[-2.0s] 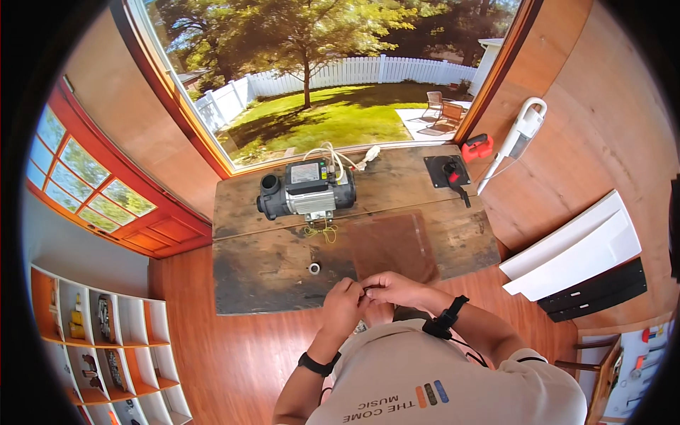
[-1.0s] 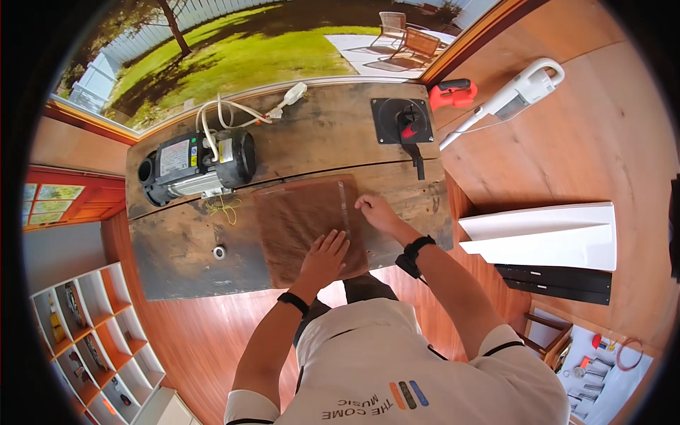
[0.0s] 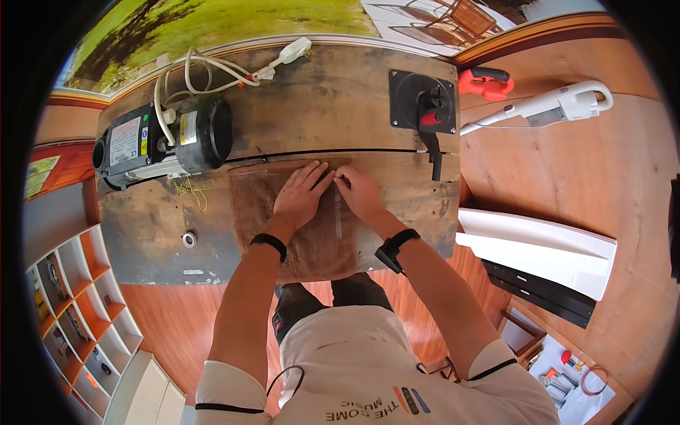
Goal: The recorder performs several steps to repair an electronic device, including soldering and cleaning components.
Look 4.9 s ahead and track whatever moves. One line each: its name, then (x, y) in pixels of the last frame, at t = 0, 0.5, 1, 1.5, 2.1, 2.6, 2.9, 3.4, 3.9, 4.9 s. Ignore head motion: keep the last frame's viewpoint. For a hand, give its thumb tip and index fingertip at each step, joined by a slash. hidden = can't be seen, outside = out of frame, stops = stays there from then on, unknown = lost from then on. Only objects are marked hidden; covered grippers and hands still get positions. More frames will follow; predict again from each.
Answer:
strip of clear adhesive tape: (338, 207) (342, 227) (368, 280) (368, 311) (224, 331) (226, 347) hidden hidden hidden hidden
left hand: (316, 191)/(332, 171) (316, 193)/(334, 174) (317, 187)/(334, 170) (351, 290)/(361, 270) (232, 324)/(230, 314) (223, 349)/(222, 345) (230, 343)/(230, 337) (227, 347)/(227, 340) (226, 343)/(221, 338) (222, 340)/(217, 336)
right hand: (338, 180)/(341, 178) (355, 251)/(352, 245) (387, 311)/(387, 308) (377, 310)/(371, 307) (235, 318)/(234, 317) (244, 314)/(243, 315) (265, 293)/(258, 286) (234, 337)/(219, 325) (232, 331)/(233, 328) (237, 333)/(234, 334)

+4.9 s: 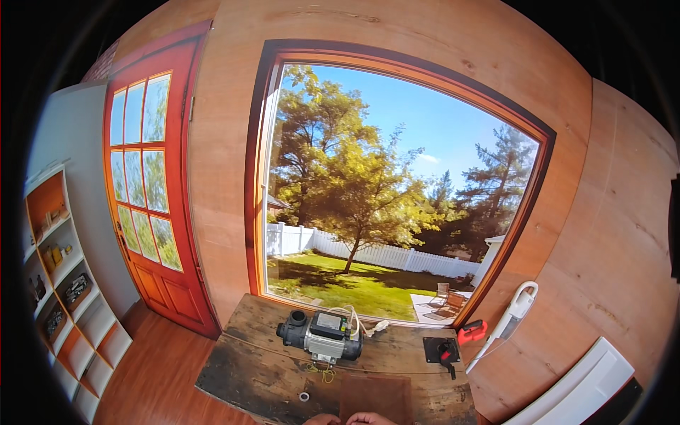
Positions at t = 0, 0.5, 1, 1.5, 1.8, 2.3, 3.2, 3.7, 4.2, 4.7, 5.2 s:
left hand: outside/(337, 423) outside outside outside outside outside outside outside/(346, 423) outside outside outside

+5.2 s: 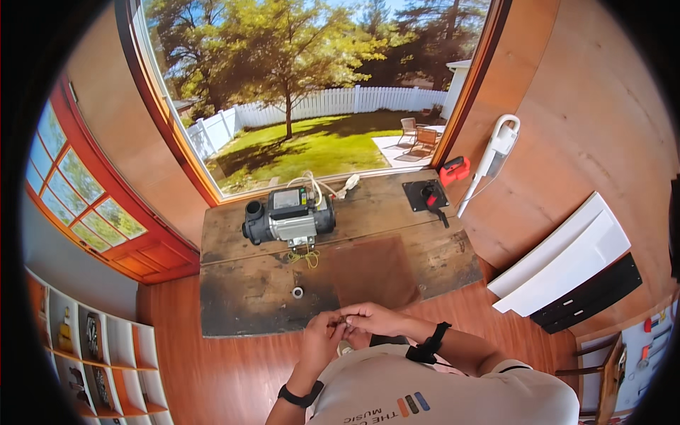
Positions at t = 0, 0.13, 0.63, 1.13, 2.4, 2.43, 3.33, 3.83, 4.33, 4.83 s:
strip of clear adhesive tape: (344, 321) (342, 320) (352, 313) hidden (346, 256) (345, 257) hidden hidden hidden hidden
left hand: (343, 325)/(340, 320) (340, 323)/(337, 319) (350, 321)/(351, 313) (354, 302)/(354, 295) (328, 266)/(327, 261) (328, 265)/(326, 261) (342, 276)/(337, 262) (339, 269)/(334, 255) (338, 273)/(334, 258) (335, 260)/(330, 254)
right hand: (347, 319)/(334, 318) (347, 322)/(333, 320) (357, 309)/(349, 308) (387, 266)/(386, 271) (374, 261)/(368, 251) (374, 261)/(368, 251) (339, 258)/(340, 254) (339, 254)/(340, 252) (398, 216)/(400, 216) (398, 242)/(395, 241)

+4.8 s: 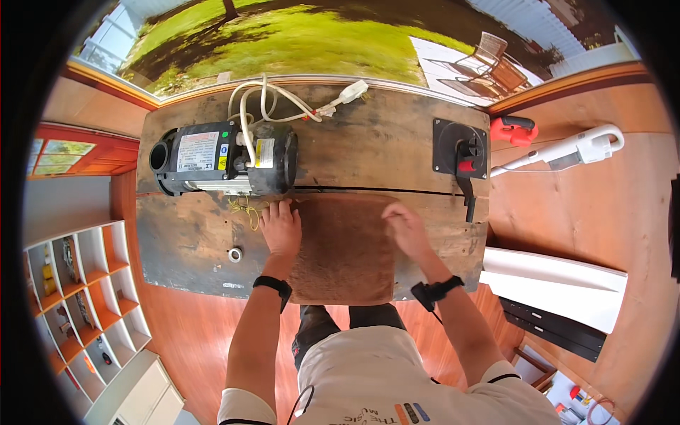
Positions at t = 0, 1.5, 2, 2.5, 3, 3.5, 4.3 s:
strip of clear adhesive tape: hidden (329, 205) (373, 211) (373, 211) (373, 210) (371, 207) hidden
left hand: (295, 212)/(289, 202) (276, 277)/(276, 277) (296, 275)/(295, 272) (331, 247)/(331, 243) (359, 210)/(369, 199) (358, 213)/(369, 203) (351, 194)/(354, 194)
right hand: (390, 217)/(387, 215) (343, 197)/(342, 200) (381, 200)/(377, 195) (385, 207)/(379, 200) (384, 202)/(383, 199) (380, 203)/(381, 199) (397, 234)/(396, 234)

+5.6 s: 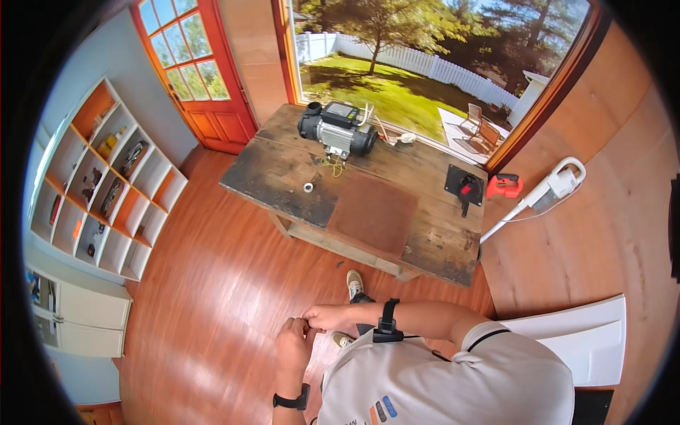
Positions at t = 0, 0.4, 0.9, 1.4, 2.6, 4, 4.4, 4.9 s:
left hand: (313, 328)/(306, 328) (296, 353)/(292, 353) (300, 359)/(296, 358) (314, 381)/(304, 380) outside unknown
right hand: (310, 326)/(305, 334) (297, 347)/(299, 354) (301, 360)/(296, 365) (307, 384)/(296, 390) outside unknown

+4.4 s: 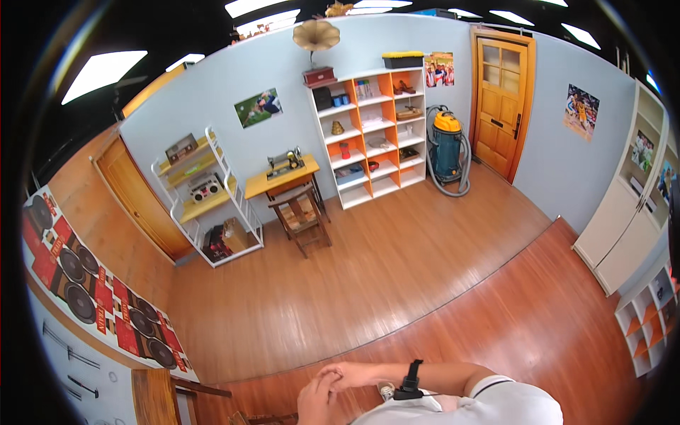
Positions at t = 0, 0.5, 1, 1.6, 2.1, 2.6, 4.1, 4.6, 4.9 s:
left hand: (337, 390)/(336, 379) (270, 343)/(268, 343) (230, 311)/(234, 311) (224, 263)/(225, 267) (216, 229)/(213, 230) (200, 238)/(199, 239) (242, 242)/(242, 248) (283, 259)/(284, 266) (306, 275)/(310, 281)
right hand: (332, 390)/(318, 381) (295, 329)/(291, 331) (258, 288)/(256, 291) (247, 248)/(247, 252) (217, 230)/(218, 235) (219, 227)/(219, 228) (230, 262)/(231, 265) (244, 282)/(247, 281) (258, 314)/(260, 314)

